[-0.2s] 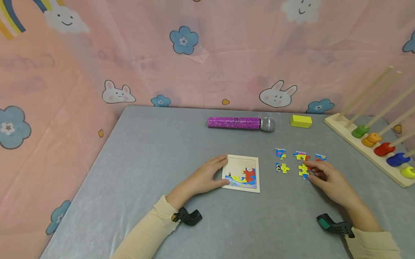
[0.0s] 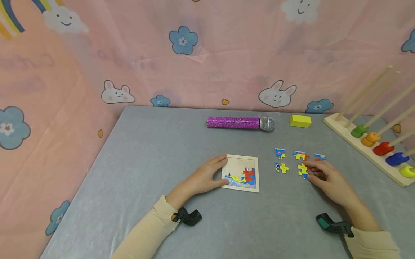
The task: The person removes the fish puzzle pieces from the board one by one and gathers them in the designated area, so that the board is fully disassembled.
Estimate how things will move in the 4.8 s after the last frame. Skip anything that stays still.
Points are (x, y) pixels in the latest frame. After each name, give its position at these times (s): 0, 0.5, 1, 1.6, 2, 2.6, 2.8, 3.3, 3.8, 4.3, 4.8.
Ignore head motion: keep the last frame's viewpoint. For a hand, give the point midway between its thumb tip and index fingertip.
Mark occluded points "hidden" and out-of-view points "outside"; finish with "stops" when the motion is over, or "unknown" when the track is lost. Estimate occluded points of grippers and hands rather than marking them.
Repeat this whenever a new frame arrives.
red fish-eye puzzle piece: (249, 173) (249, 173) (249, 173) (249, 173) (249, 173) (249, 173) (249, 173) (249, 173) (250, 173) (251, 172) (262, 168)
right hand: (310, 168) (310, 166) (304, 165) (277, 169) (261, 170) (254, 174) (254, 174) (255, 175) (255, 174) (256, 172) (267, 167)

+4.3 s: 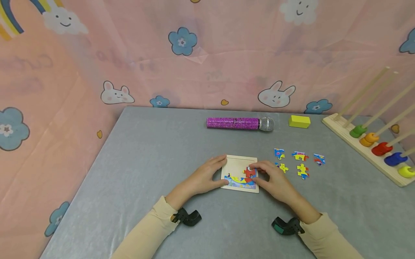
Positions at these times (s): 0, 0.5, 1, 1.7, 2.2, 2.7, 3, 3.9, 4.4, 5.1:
red fish-eye puzzle piece: (250, 173) (261, 168) (295, 168) (318, 173) stops
right hand: (256, 172) (267, 167) (298, 167) (323, 173) (324, 173) (326, 171) (326, 171) (277, 174) (242, 176) (234, 177)

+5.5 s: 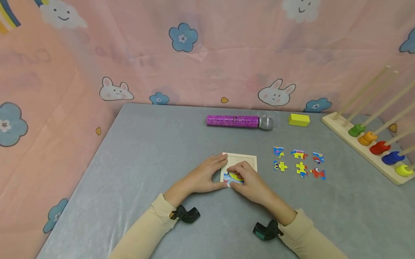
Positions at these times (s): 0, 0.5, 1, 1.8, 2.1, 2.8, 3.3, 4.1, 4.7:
light blue corner puzzle piece: (228, 178) (228, 177) (228, 177) (228, 177) (229, 175) (238, 172) (273, 177) (280, 181) (280, 181)
right hand: (234, 176) (235, 176) (235, 176) (235, 175) (236, 174) (245, 169) (278, 175) (286, 179) (287, 180)

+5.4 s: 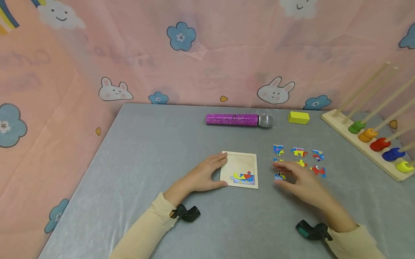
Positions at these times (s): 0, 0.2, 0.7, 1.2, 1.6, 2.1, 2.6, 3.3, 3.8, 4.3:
yellow and blue edge puzzle piece: (239, 178) (239, 178) (239, 178) (238, 179) (239, 178) (238, 178) (240, 177) (247, 177) stops
right hand: (277, 172) (266, 172) (242, 175) (240, 179) (241, 179) (241, 178) (243, 176) (252, 177) stops

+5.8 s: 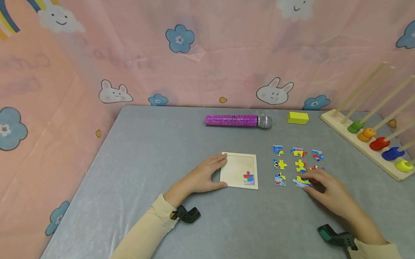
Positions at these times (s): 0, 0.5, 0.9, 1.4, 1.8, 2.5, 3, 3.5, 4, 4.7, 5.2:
right hand: (305, 182) (307, 182) (305, 178) (282, 177) (260, 175) (251, 178) stops

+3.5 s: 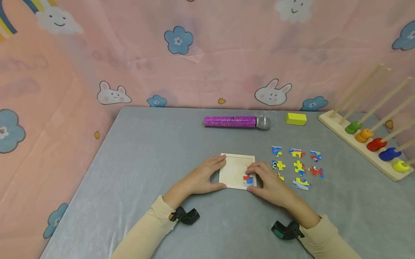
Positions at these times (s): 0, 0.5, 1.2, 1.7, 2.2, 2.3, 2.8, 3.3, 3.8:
red and blue corner puzzle piece: (248, 180) (249, 180) (247, 180) (248, 180) (250, 178) (252, 179) (285, 179) (318, 184) (320, 186)
right hand: (252, 180) (252, 180) (252, 179) (252, 179) (254, 177) (257, 177) (288, 177) (318, 182) (323, 185)

